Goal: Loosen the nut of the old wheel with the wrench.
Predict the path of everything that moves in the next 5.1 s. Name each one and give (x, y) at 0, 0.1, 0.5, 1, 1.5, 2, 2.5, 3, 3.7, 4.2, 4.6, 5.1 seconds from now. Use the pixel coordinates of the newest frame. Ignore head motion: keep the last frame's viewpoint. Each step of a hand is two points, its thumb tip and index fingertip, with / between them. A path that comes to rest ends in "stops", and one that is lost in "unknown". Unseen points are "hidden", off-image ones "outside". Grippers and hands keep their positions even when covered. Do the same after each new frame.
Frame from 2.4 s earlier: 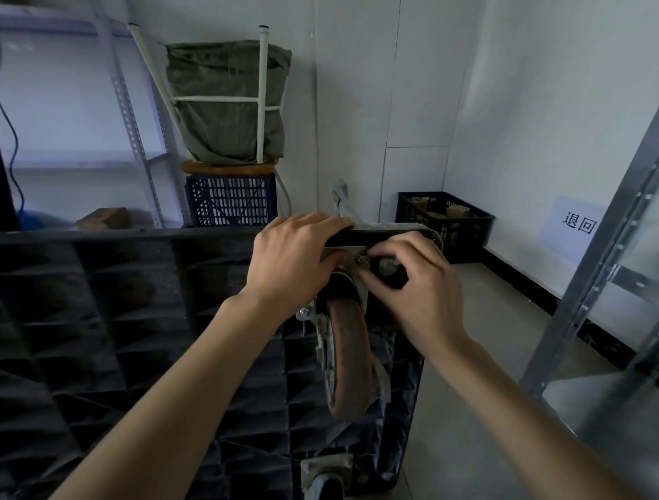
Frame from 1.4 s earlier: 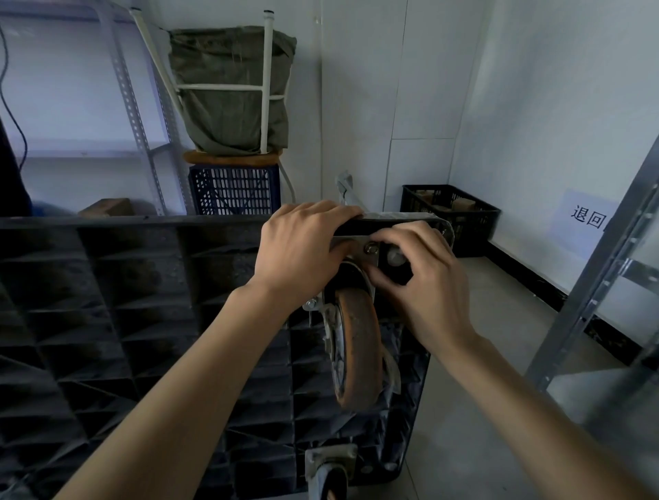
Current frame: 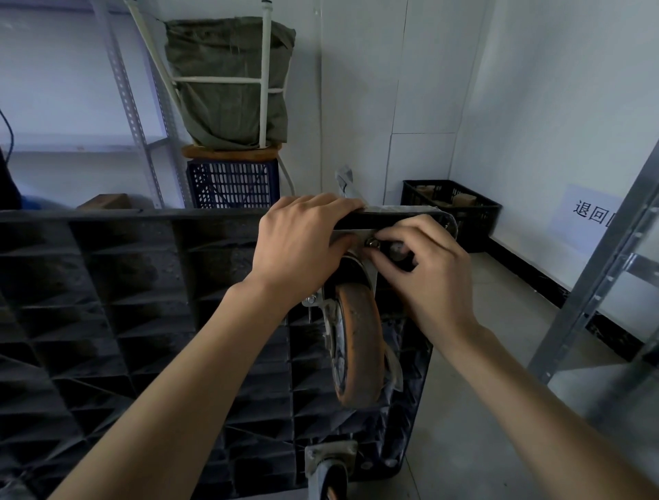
small silver hex nut: (372, 243) (372, 245) (373, 245) (373, 247) (377, 207) stops
silver open-end wrench: hidden hidden hidden hidden hidden hidden hidden hidden outside outside outside (533, 425)
left hand: (354, 232)/(357, 196) (354, 232)/(358, 195) (354, 231)/(359, 194) (354, 233)/(357, 196) (353, 233)/(354, 194) (352, 233)/(355, 197) (353, 233)/(355, 193) (546, 255)/(530, 193) (528, 475)/(507, 413) outside outside/(445, 493) (516, 457)/(510, 387)
right hand: (375, 249)/(382, 234) (379, 250)/(377, 235) (377, 252)/(377, 232) (381, 247)/(377, 236) (377, 210)/(369, 194) (380, 200)/(370, 198) (390, 212)/(385, 191) (538, 238)/(533, 201) (533, 482)/(528, 438) outside outside (522, 426)/(525, 425)

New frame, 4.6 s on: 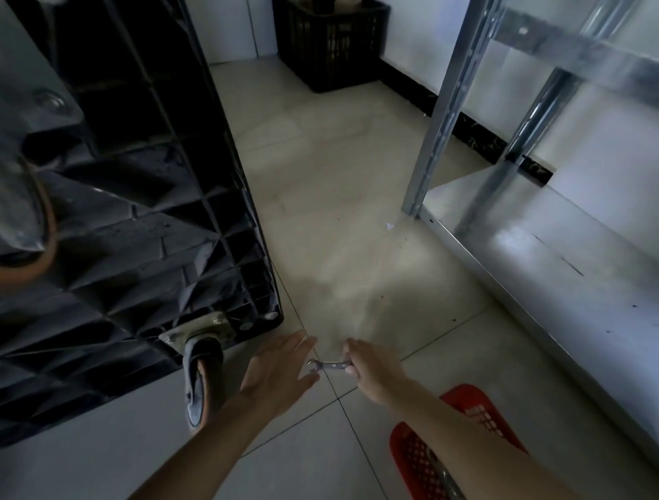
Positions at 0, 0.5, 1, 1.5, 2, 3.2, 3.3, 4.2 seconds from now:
silver open-end wrench: (339, 365) (353, 240) hidden outside (76, 126) (83, 154) (76, 151) (6, 30)
small silver hex nut: (51, 102) (51, 102) (51, 102) (51, 102) (51, 102) (76, 112) (72, 111) (47, 105)
left hand: (321, 365)/(318, 324) (338, 280)/(331, 204) unknown
right hand: (347, 364)/(347, 357) (363, 245)/(364, 243) outside (152, 104)/(142, 105) (146, 156)/(133, 147) (125, 168)/(110, 175) (127, 165)/(103, 184) (107, 49)/(107, 61)

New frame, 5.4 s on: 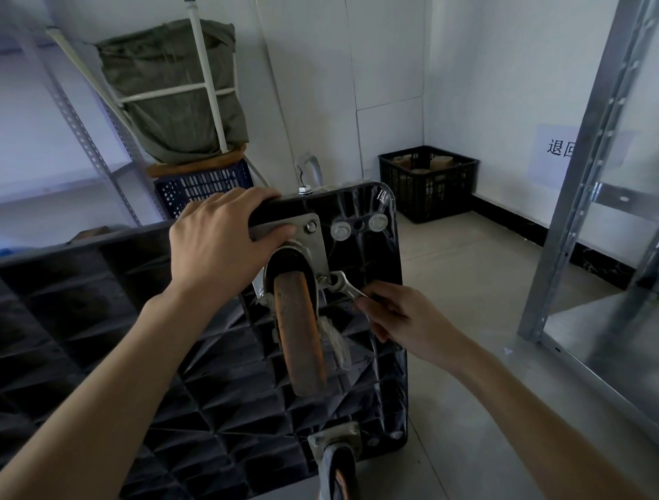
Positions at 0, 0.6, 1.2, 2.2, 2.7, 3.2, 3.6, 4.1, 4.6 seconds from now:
silver open-end wrench: (364, 299) (353, 305) (355, 304) (375, 291) (354, 302) (334, 318) (360, 269) (362, 298) (358, 295)
right hand: (359, 300)/(358, 315) (348, 301)/(344, 318) (351, 300)/(345, 313) (371, 289)/(372, 297) (354, 300)/(347, 310) (329, 315)/(317, 325) (351, 261)/(356, 259) (360, 296)/(357, 312) (353, 293)/(351, 300)

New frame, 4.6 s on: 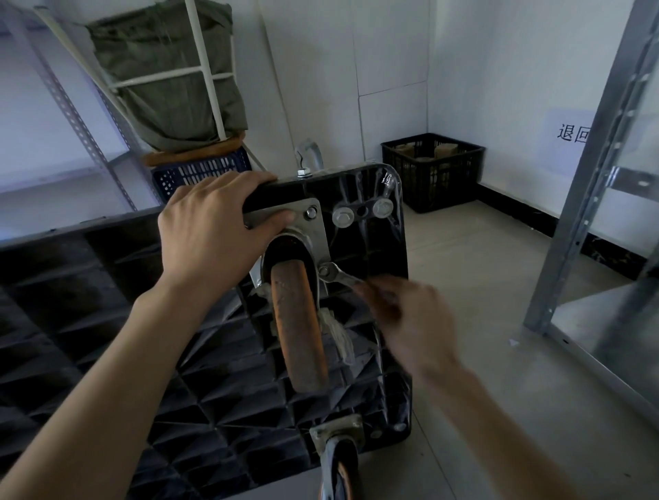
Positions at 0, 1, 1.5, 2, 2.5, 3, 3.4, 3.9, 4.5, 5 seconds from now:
silver open-end wrench: (361, 286) (354, 297) (362, 272) (366, 279) (355, 296) (376, 267) (360, 286) (361, 283) (364, 274) (357, 290)
right hand: (356, 283)/(353, 290) (352, 296)/(347, 310) (362, 269)/(363, 266) (365, 276)/(362, 277) (353, 293)/(346, 308) (375, 263)/(374, 259) (358, 282)/(353, 282) (358, 282)/(355, 286) (364, 271)/(361, 272) (356, 289)/(356, 294)

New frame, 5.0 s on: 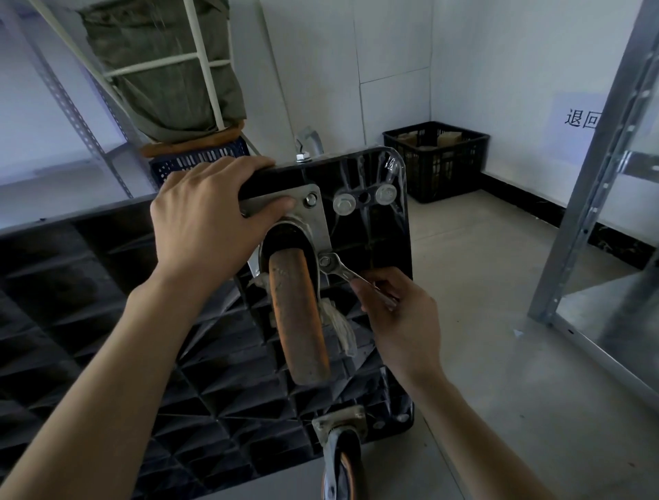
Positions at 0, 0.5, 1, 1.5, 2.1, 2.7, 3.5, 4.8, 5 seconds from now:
silver open-end wrench: (359, 280) (362, 242) (365, 275) (358, 275) (366, 258) (564, 238) (595, 484) outside outside
left hand: (291, 189)/(265, 151) (292, 190)/(267, 150) (291, 189)/(267, 149) (290, 189)/(266, 149) (291, 192)/(266, 153) (418, 198)/(395, 126) (523, 437)/(500, 375) (550, 327)/(519, 270) (586, 219)/(547, 139)
right hand: (358, 279)/(358, 284) (366, 245)/(374, 234) (367, 276)/(370, 282) (358, 273)/(364, 280) (367, 256)/(378, 246) (482, 232)/(492, 235) (556, 452)/(553, 448) (543, 317)/(548, 285) (574, 229)/(582, 187)

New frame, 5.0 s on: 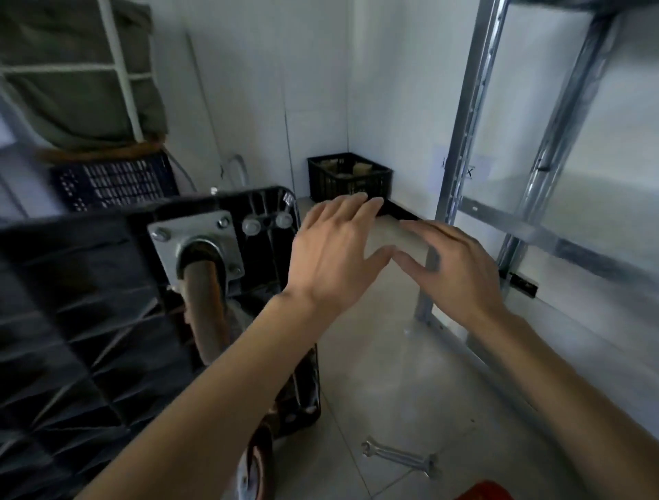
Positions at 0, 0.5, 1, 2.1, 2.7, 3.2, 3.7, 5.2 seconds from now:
left hand: (393, 244)/(376, 194) (187, 211)/(155, 156) (198, 225)/(170, 198) stops
right hand: (396, 249)/(405, 223) (246, 270)/(247, 244) (236, 278)/(238, 269) (237, 280)/(234, 265) (235, 278)/(237, 265) (235, 280)/(237, 261) (239, 282)/(236, 266) (240, 276)/(237, 266)

